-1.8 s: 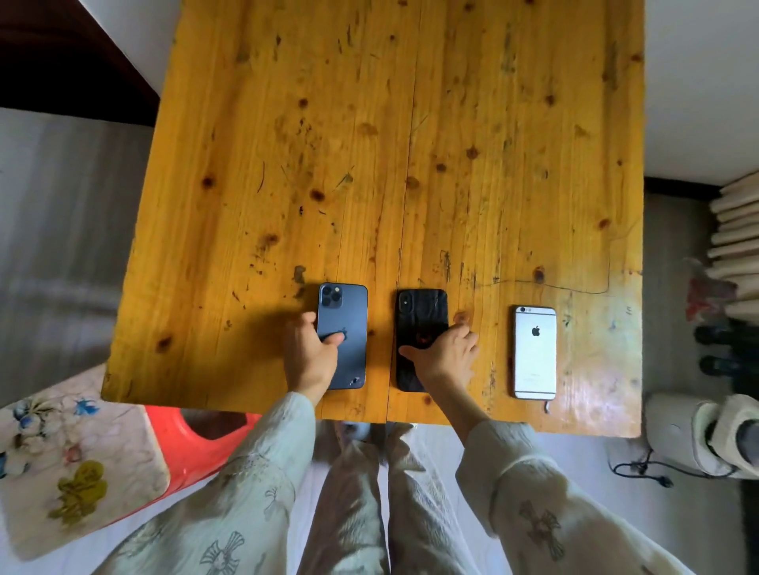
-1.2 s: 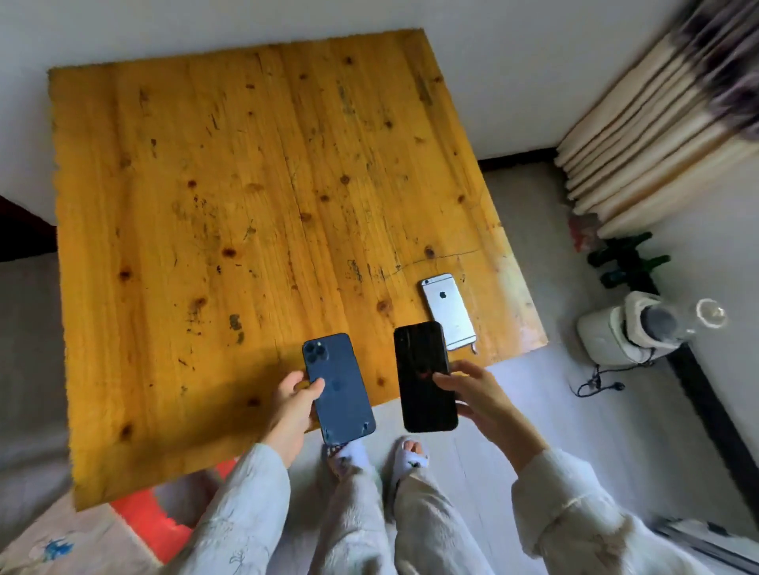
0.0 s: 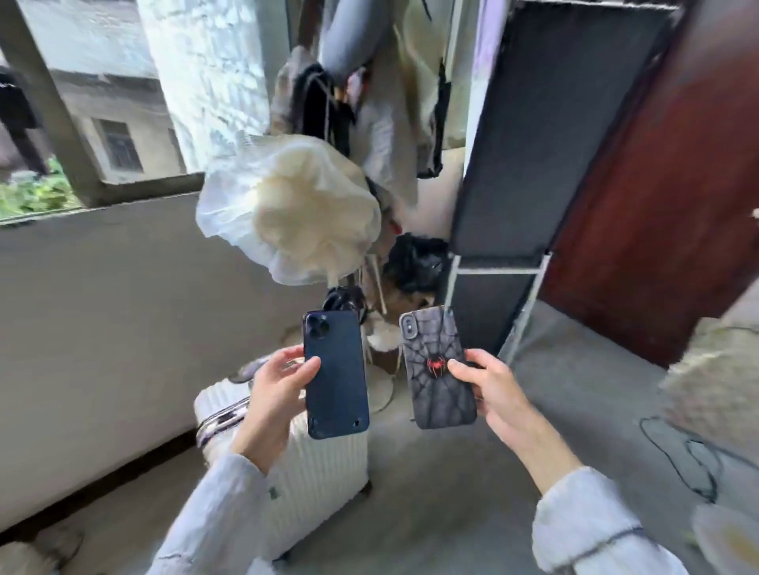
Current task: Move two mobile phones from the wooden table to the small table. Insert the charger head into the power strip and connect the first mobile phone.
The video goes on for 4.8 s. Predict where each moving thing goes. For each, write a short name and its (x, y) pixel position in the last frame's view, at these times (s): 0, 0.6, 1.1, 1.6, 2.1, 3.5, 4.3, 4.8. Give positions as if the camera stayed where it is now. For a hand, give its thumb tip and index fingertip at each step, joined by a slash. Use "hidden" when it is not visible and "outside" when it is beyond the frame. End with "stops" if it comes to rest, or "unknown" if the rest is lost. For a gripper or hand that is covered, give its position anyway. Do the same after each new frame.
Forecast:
dark blue phone: (336, 373) (584, 274) (715, 260) outside outside outside stops
black phone with spider case: (438, 368) (662, 303) outside outside outside outside stops
left hand: (318, 359)/(319, 348) (575, 263)/(577, 262) (707, 253)/(707, 251) outside outside outside outside outside
right hand: (446, 364)/(442, 356) (670, 299)/(672, 293) outside outside outside outside outside outside

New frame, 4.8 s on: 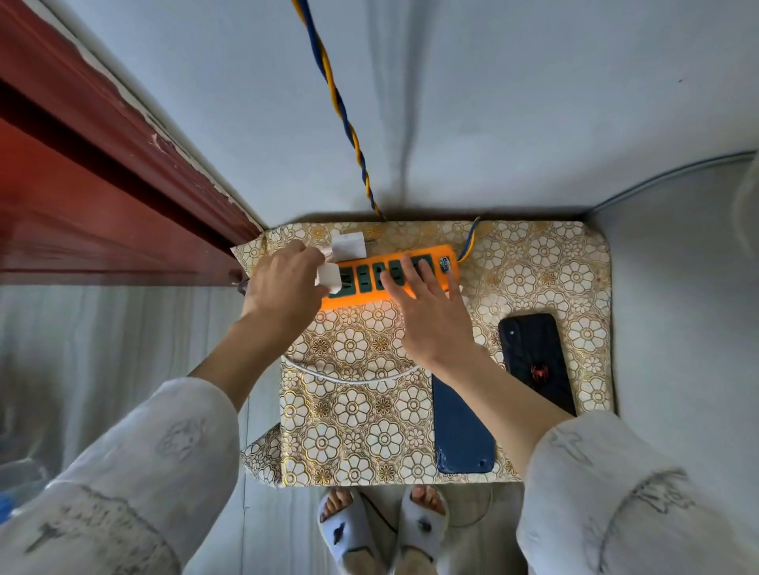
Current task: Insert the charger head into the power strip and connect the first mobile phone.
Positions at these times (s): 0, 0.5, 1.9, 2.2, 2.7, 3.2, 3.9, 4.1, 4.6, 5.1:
small white charger head: (328, 277) (351, 281) stops
black multi-head charging cable: (374, 510) (261, 286) (295, 298) (306, 298) (336, 315) (357, 338) (247, 361) (297, 339) (297, 312) (162, 234)
left hand: (325, 284)/(318, 257) (339, 277)/(338, 258) (281, 318)/(282, 311) (282, 318)/(277, 269) (248, 301)/(251, 299) (272, 462)/(287, 445) outside unknown
right hand: (409, 314)/(383, 260) (404, 315)/(385, 259) (399, 345)/(385, 297) (334, 350)/(329, 330) (207, 406)/(214, 372) (235, 423)/(243, 420) outside/(280, 555) outside unknown

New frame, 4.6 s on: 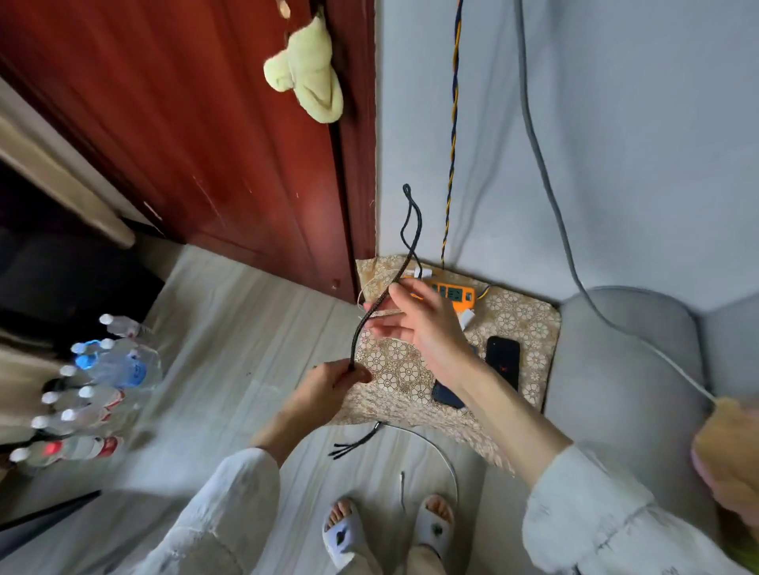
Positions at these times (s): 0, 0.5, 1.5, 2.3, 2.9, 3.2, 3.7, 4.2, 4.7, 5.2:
black multi-head charging cable: (379, 302) (391, 212) (429, 143) (448, 186) (447, 200) (412, 237) (452, 230) (493, 248) (459, 220) (501, 267)
left hand: (361, 375)/(369, 377) (353, 113)/(378, 138) (431, 91)/(467, 91) (432, 278)/(456, 287) (330, 54)/(381, 36) (319, 229)/(337, 291) (370, 220)/(398, 239) (459, 262)/(463, 295) (367, 208)/(394, 245) (461, 294)/(475, 317)
right hand: (390, 283)/(382, 291) (395, 314)/(413, 298) (473, 190)/(429, 208) (563, 125)/(507, 151) (452, 321)/(442, 331) (507, 301)/(492, 296) (496, 275)/(489, 283) (507, 247)/(490, 232) (541, 268)/(529, 263) (541, 269)/(530, 257)

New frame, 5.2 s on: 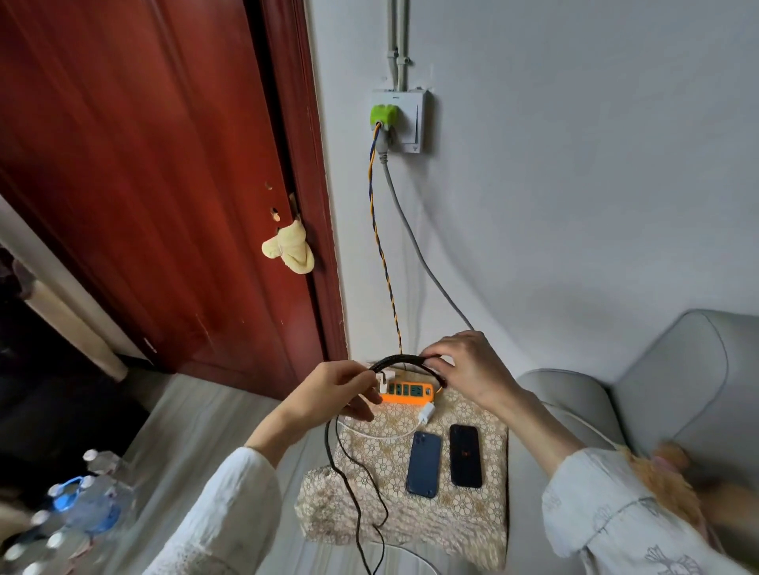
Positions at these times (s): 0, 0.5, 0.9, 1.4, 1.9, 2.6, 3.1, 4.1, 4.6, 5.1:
dark blue phone: (423, 464) (423, 464) (423, 464) (425, 464) (422, 466) (441, 378) (437, 302) (446, 292) (436, 302) (409, 364)
black multi-head charging cable: (397, 359) (370, 428) (357, 492) (351, 497) (357, 494) (364, 433) (366, 401) (366, 403) (353, 428) (382, 472)
left hand: (374, 375)/(383, 387) (362, 441)/(374, 438) (354, 496)/(359, 499) (347, 506)/(355, 502) (357, 494)/(364, 492) (369, 417)/(378, 418) (386, 369)/(388, 371) (397, 346)/(390, 370) (395, 364)/(388, 385) (389, 409)/(389, 388)
right hand: (421, 358)/(417, 352) (434, 430)/(433, 421) (413, 466)/(436, 475) (406, 473)/(444, 467) (426, 468)/(432, 467) (449, 383)/(455, 381) (448, 309)/(459, 312) (457, 300)/(467, 303) (447, 314)/(457, 313) (419, 371)/(429, 369)

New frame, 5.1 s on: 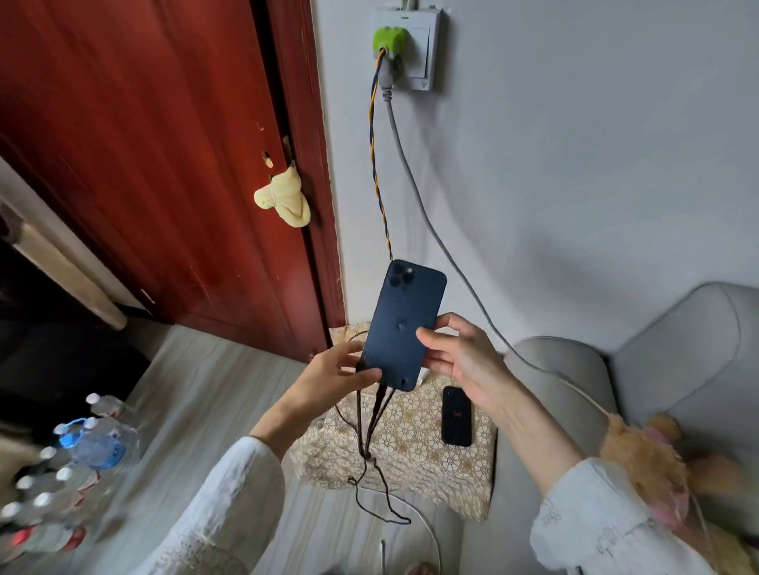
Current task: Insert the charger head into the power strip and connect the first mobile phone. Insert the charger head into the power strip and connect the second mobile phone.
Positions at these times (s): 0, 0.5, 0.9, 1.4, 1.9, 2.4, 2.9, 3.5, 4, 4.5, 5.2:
dark blue phone: (403, 325) (408, 414) (385, 434) (355, 408) stops
larger white charger head: (421, 375) (421, 375) (421, 375) (421, 375) (421, 375) (414, 365) (407, 355) (397, 344) (399, 343) (398, 345) (393, 350)
black multi-head charging cable: (368, 433) (399, 487) (370, 495) (342, 466) (376, 466) stops
white charging cable: (378, 401) (378, 401) (378, 401) (378, 401) (378, 401) (378, 401) (370, 346) (362, 345) stops
left hand: (379, 370)/(381, 349) (345, 449)/(352, 432) (325, 443)/(342, 417) (343, 431)/(338, 408) (339, 434)/(338, 411) (361, 422)/(365, 399) (361, 426)/(364, 403) stops
right hand: (413, 333)/(424, 331) (414, 414)/(418, 411) (390, 433)/(392, 428) (359, 407)/(363, 407) (372, 397)/(375, 391) (416, 386)/(413, 376) (408, 345)/(406, 346) (397, 335)/(394, 335) (403, 334)/(399, 332) (402, 337)/(396, 335) (391, 351)/(390, 339)

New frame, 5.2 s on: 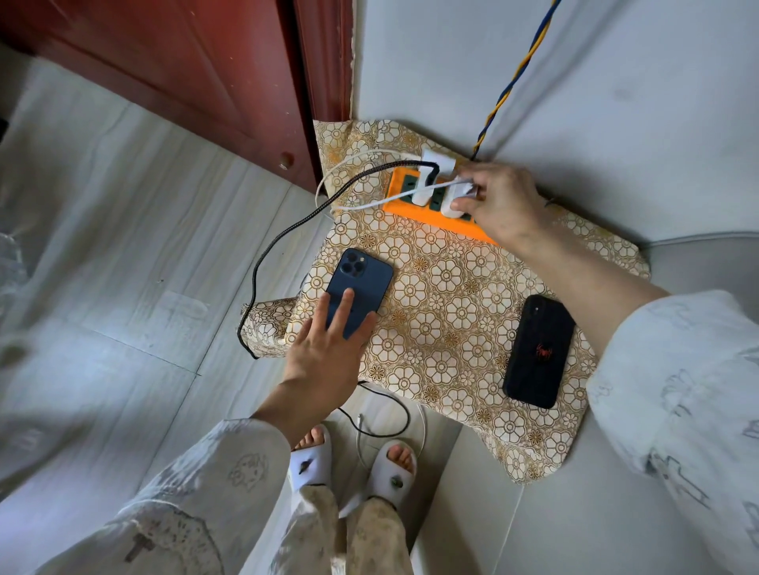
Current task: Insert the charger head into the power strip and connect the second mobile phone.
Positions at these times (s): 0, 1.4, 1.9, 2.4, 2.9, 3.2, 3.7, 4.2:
white charging cable: (385, 199) (430, 278) (458, 253) (228, 415) (244, 323) (264, 278) (32, 263) hidden
left hand: (361, 345)/(373, 305) (455, 189)/(473, 160) (389, 302)/(414, 340) (302, 274)/(347, 295) (262, 331)/(288, 273) (233, 296)/(243, 305) (25, 143)/(51, 179) unknown
right hand: (453, 203)/(455, 172) (363, 325)/(344, 312) (596, 339)/(539, 277) (257, 393)/(259, 373) (293, 282)/(265, 279) (310, 256)/(283, 254) (184, 340)/(201, 293) unknown

